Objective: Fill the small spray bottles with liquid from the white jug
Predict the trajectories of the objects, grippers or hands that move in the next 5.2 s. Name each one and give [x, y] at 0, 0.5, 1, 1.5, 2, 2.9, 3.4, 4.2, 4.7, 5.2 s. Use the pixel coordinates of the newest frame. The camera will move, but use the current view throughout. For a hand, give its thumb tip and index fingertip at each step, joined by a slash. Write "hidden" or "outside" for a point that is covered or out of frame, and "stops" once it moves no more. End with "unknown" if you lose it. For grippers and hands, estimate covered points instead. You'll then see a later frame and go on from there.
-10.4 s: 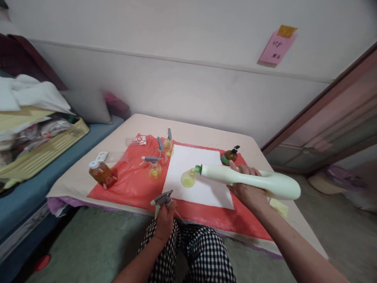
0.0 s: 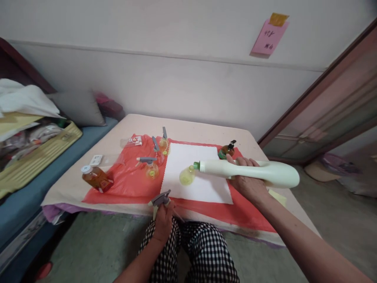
white jug with green spout: [246, 171] [248, 171] [246, 172] [235, 172] [207, 154] stops
clear yellow spray bottle: [187, 176] [187, 176] [187, 176] [187, 176] [187, 176] [188, 175] [200, 190] [205, 204] [206, 205] [205, 208]
gray trigger spray head with tube: [161, 199] [160, 199] [160, 199] [160, 199] [160, 199] [159, 200] [139, 181] [126, 189] [130, 192] [175, 185]
left hand: [171, 201]/[173, 205] [172, 202]/[172, 205] [171, 202]/[173, 205] [172, 202]/[173, 205] [172, 200]/[172, 204] [172, 202]/[172, 207] [155, 174]/[161, 173] [150, 178]/[157, 176] [156, 183]/[161, 180] [195, 190]/[194, 186]
right hand: [231, 171]/[226, 154] [232, 170]/[226, 155] [230, 172]/[227, 155] [224, 178]/[231, 167] [204, 154]/[208, 152] [183, 183]/[191, 170] [198, 200]/[203, 180] [204, 213]/[209, 189] [206, 214]/[210, 191] [201, 215]/[212, 192]

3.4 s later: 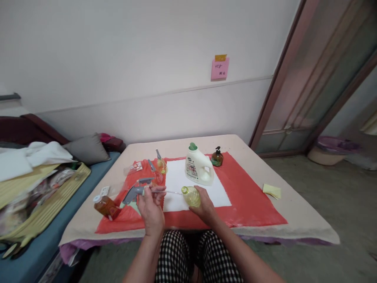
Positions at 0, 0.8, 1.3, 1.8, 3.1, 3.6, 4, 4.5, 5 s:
clear yellow spray bottle: [191, 197] [195, 207] [195, 208] [192, 209] [187, 223] [189, 224] [191, 223] [191, 228] [198, 232]
gray trigger spray head with tube: [134, 194] [125, 193] [128, 196] [161, 189] [153, 192] [153, 194] [153, 195] [155, 194] [180, 203]
left hand: [145, 186]/[151, 186] [139, 188]/[146, 187] [144, 191]/[150, 190] [176, 193]/[179, 191] [170, 196]/[173, 196] [172, 197]/[175, 196] [172, 197]/[175, 195] [174, 198]/[175, 198] [192, 210]/[190, 204]
right hand: [193, 207]/[193, 187] [197, 216]/[196, 193] [199, 216]/[197, 194] [192, 217]/[196, 195] [199, 217]/[184, 211] [200, 220]/[188, 210] [202, 223]/[191, 213] [192, 241]/[189, 218] [188, 247]/[192, 208]

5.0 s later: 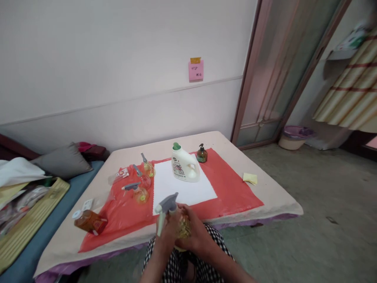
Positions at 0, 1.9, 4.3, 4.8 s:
clear yellow spray bottle: [181, 228] [211, 154] stops
gray trigger spray head with tube: [168, 204] [211, 144] stops
gray trigger spray head with tube: [131, 187] [131, 187] [128, 257] [139, 256]
left hand: [177, 208]/[175, 202] [166, 233]/[166, 224] [150, 248]/[159, 250] [168, 262]/[173, 269]
right hand: [175, 244]/[177, 206] [206, 223]/[202, 212] unknown

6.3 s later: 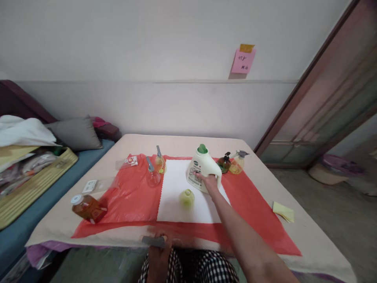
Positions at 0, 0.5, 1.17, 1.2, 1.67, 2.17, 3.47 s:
white jug with green spout: [204, 169] [226, 181] [245, 200] [245, 199] [243, 197] [240, 194] [240, 192]
gray trigger spray head with tube: [152, 240] [157, 241] [159, 239] [159, 240] [159, 239] hidden [160, 240]
right hand: [198, 171]/[203, 166] [218, 191]/[221, 184] [234, 203]/[229, 188] [234, 202]/[229, 188] [232, 198]/[226, 185] [231, 197]/[223, 183] [231, 192]/[223, 182]

